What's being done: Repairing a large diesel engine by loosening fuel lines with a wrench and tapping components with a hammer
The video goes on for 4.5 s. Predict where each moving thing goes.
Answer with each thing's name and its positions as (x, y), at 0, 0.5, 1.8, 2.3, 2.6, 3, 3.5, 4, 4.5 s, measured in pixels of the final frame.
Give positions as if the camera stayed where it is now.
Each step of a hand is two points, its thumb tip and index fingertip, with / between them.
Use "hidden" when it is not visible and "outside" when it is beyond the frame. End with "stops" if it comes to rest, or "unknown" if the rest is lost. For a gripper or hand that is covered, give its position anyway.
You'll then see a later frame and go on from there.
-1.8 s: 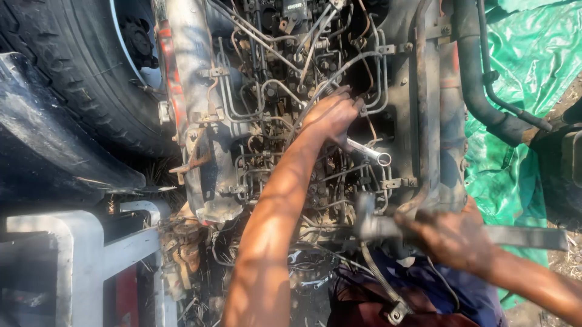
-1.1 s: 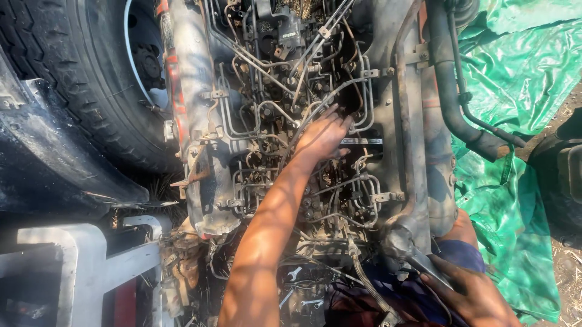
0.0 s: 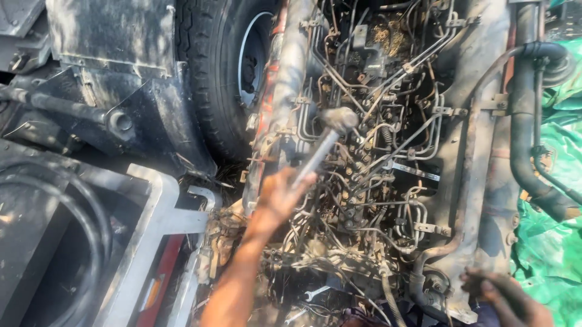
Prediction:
metal hammer with square steel handle: (316, 158) (292, 71) (299, 98) stops
silver combination wrench: (411, 170) (411, 170) (415, 176) (444, 269) (424, 263) (401, 187) (372, 163) (380, 159) (386, 167)
left hand: (312, 178)/(306, 177) (297, 88)/(286, 95) (405, 181)/(402, 189) (419, 255)/(423, 254) (347, 228)/(347, 225) (278, 166)/(258, 165) (278, 168)/(262, 167) stops
right hand: (482, 282)/(471, 270) (453, 245)/(449, 244) (502, 312)/(490, 306) (445, 281)/(463, 257) (440, 286)/(437, 288) (409, 203)/(414, 203) (382, 182)/(385, 186) (393, 176)/(398, 173) (396, 185)/(404, 188)

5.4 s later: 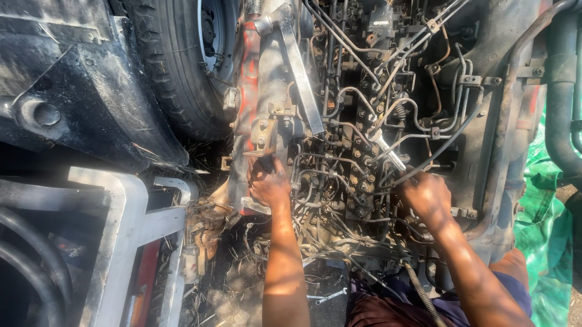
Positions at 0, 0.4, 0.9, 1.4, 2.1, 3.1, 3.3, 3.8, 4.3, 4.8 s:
silver combination wrench: (394, 158) (409, 145) (450, 172) (525, 238) (469, 119) (473, 107) stops
left hand: (272, 156)/(256, 161) (274, 159)/(257, 161) (273, 159)/(262, 167) (351, 164)/(351, 155) (356, 138)/(366, 129) (360, 144)/(351, 137) (363, 143)/(349, 136) (366, 142)/(348, 138) (369, 137)/(349, 145) (373, 139)/(352, 147)
right hand: (401, 177)/(406, 179) (418, 160)/(429, 150) (466, 190)/(480, 183) (513, 267)/(514, 266) (474, 152)/(487, 132) (475, 141)/(489, 122) (474, 140)/(487, 122) (474, 140)/(487, 123) (480, 140)/(488, 122) (480, 140)/(488, 122)

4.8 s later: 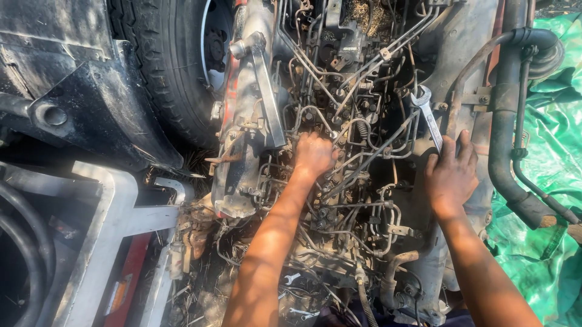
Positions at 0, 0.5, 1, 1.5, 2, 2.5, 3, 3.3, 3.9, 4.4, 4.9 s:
silver combination wrench: (431, 124) (429, 123) (426, 124) (433, 128) (448, 139) (363, 184) (347, 178) (347, 172) (352, 174) (384, 161) (352, 180)
left hand: (340, 150)/(321, 156) (339, 151)/(325, 149) (334, 151)/(323, 146) (322, 176)/(316, 163) (230, 168)/(233, 165) (231, 172)/(231, 175) (227, 173)/(232, 175) (227, 172)/(233, 177) (229, 173)/(234, 177) (236, 170)/(229, 173) (229, 170)/(234, 175)
right hand: (437, 157)/(445, 140) (433, 158)/(443, 142) (428, 156)/(440, 138) (435, 162)/(445, 149) (441, 172)/(449, 163) (369, 206)/(377, 206) (348, 197)/(356, 200) (347, 191)/(354, 185) (355, 193)/(363, 190) (400, 172)/(422, 174) (353, 197)/(364, 203)

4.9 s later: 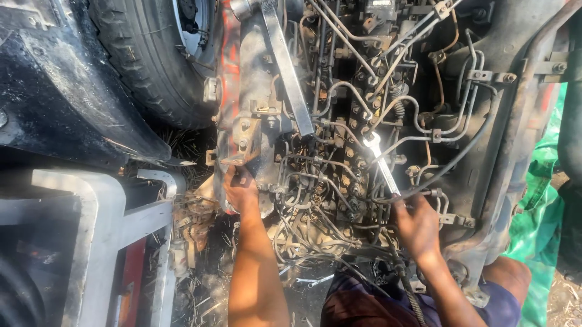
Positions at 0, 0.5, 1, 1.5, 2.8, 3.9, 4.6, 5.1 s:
silver combination wrench: (387, 173) (382, 173) (383, 172) (381, 170) (392, 174) (380, 172) (412, 147) (405, 169)
right hand: (392, 193)/(399, 196) (388, 197)/(394, 199) (390, 199)/(394, 199) (385, 194)/(392, 193) (402, 198)/(408, 203) (383, 200)/(390, 195) (438, 155)/(444, 150) (421, 195)/(426, 195)

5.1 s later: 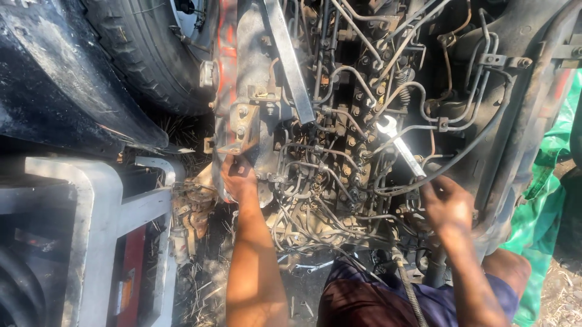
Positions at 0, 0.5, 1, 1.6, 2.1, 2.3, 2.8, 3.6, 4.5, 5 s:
silver combination wrench: (407, 155) (382, 159) (410, 135) (402, 156) (384, 161) (385, 158) (440, 138) (386, 157) (392, 159) (382, 161)
left hand: (238, 155)/(234, 156) (237, 159)/(242, 162) (242, 152)/(231, 158) (239, 155)/(234, 159) (237, 158)/(244, 164) (237, 159)/(245, 164) (242, 152)/(233, 154) (236, 161)/(244, 166) stops
right hand: (423, 181)/(428, 182) (388, 186)/(388, 186) (430, 149)/(440, 146) (420, 179)/(428, 175) (387, 183)/(390, 185) (390, 178)/(392, 178) (464, 149)/(484, 155) (391, 177)/(395, 179) (404, 181)/(409, 187) (385, 189)/(388, 188)

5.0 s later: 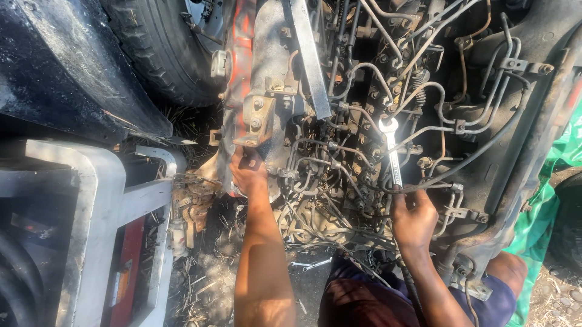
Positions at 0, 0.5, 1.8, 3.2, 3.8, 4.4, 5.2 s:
silver combination wrench: (394, 161) (392, 161) (438, 150) (391, 163) (397, 162) (433, 132) (398, 165)
left hand: (245, 154)/(252, 160) (245, 155)/(252, 158) (251, 151)/(240, 150) (247, 156)/(253, 158) (246, 154)/(252, 157) (247, 142)/(247, 145) (247, 151)/(252, 157)
right hand: (396, 188)/(398, 187) (394, 187)/(394, 188) (455, 166)/(466, 162) (388, 194)/(384, 192) (397, 187)/(392, 189) (454, 147)/(472, 137) (403, 194)/(403, 192)

